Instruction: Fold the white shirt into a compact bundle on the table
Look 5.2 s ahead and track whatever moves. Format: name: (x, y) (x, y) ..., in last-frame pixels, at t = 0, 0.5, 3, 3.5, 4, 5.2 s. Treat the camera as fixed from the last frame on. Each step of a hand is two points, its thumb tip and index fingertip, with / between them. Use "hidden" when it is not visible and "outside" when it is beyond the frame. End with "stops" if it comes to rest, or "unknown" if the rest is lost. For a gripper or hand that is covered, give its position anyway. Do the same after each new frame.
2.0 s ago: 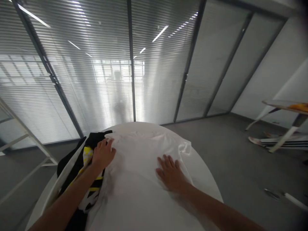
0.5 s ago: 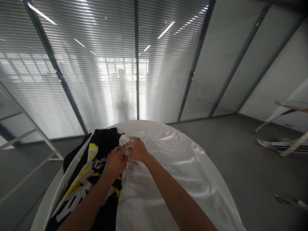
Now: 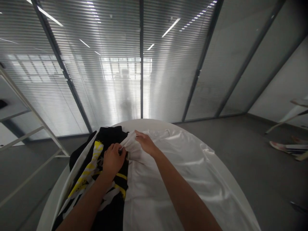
left hand: (123, 148)/(121, 150) (113, 147)/(115, 142) (116, 137)/(115, 140) (114, 136)/(114, 133) (116, 140)/(115, 134) (112, 132)/(115, 133)
right hand: (135, 138)/(133, 130) (128, 151)/(125, 143) (130, 155)/(128, 144) (130, 155)/(128, 144) (131, 153)/(129, 143) (137, 147)/(133, 142)

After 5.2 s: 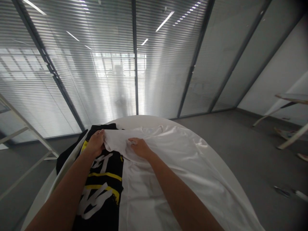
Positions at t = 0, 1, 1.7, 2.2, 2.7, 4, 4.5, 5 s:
left hand: (104, 130)/(107, 131) (128, 153)/(134, 145) (129, 152)/(134, 147) (132, 152)/(137, 149) (131, 148)/(132, 148) (138, 158)/(134, 144) (136, 153)/(135, 144) (136, 153)/(134, 144)
right hand: (132, 145)/(128, 140) (143, 140)/(138, 135) (145, 140)/(144, 133) (146, 138)/(147, 131) (153, 141)/(151, 135) (147, 156)/(145, 139) unknown

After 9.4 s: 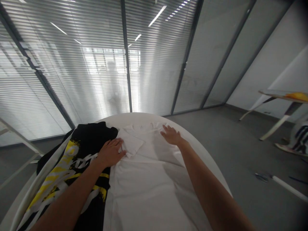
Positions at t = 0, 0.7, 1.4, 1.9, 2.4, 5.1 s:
white T-shirt: (154, 180) (152, 178) (150, 175) (150, 174) (150, 174) (137, 173)
left hand: (125, 151)/(124, 141) (125, 140)/(126, 135) (124, 137)/(122, 131) (132, 138)/(132, 132) (134, 139)/(131, 132) (110, 120)/(117, 119)
right hand: (162, 132)/(165, 125) (159, 135)/(160, 130) (159, 135)/(160, 129) (160, 134)/(162, 128) (169, 129)/(169, 125) (132, 127)/(129, 121)

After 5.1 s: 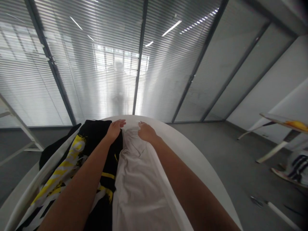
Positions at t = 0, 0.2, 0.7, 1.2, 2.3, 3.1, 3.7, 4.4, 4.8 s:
white T-shirt: (141, 180) (139, 181) (140, 181) (143, 180) (145, 181) (149, 180) (149, 169) (151, 170) (152, 164)
left hand: (120, 120)/(126, 120) (116, 120)/(122, 121) (130, 131)/(131, 134) (127, 135)/(129, 133) (132, 138)/(130, 132) (140, 141)/(143, 136) (137, 139)/(138, 133) (139, 141)/(141, 133) (146, 153)/(149, 145)
right hand: (141, 131)/(138, 124) (126, 140)/(125, 134) (125, 148)/(125, 146) (144, 163)/(140, 156) (155, 145)/(151, 139) (151, 149)/(150, 140) (156, 138)/(156, 132) (158, 153)/(157, 144) (160, 150)/(160, 147)

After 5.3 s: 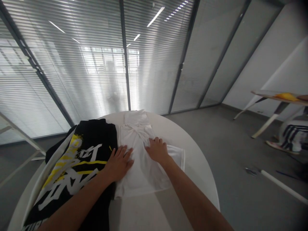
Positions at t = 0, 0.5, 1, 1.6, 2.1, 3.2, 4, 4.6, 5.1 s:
white T-shirt: (143, 153) (142, 153) (141, 154) (140, 154) (139, 155) (139, 159) (143, 157) (142, 159) (141, 161)
left hand: (132, 161)/(132, 150) (134, 161)/(133, 148) (133, 157)/(134, 151) (132, 153)/(137, 146) (130, 150)/(130, 151) (126, 150)/(121, 156) (133, 166)/(136, 159) (128, 195)/(123, 196) (121, 207)/(120, 197)
right hand: (148, 146)/(151, 141) (153, 142)/(156, 136) (154, 145)/(154, 142) (140, 152)/(139, 153) (155, 162)/(152, 160) (137, 164)/(131, 160) (156, 144)/(157, 141) (154, 165)/(151, 144) (161, 174)/(151, 163)

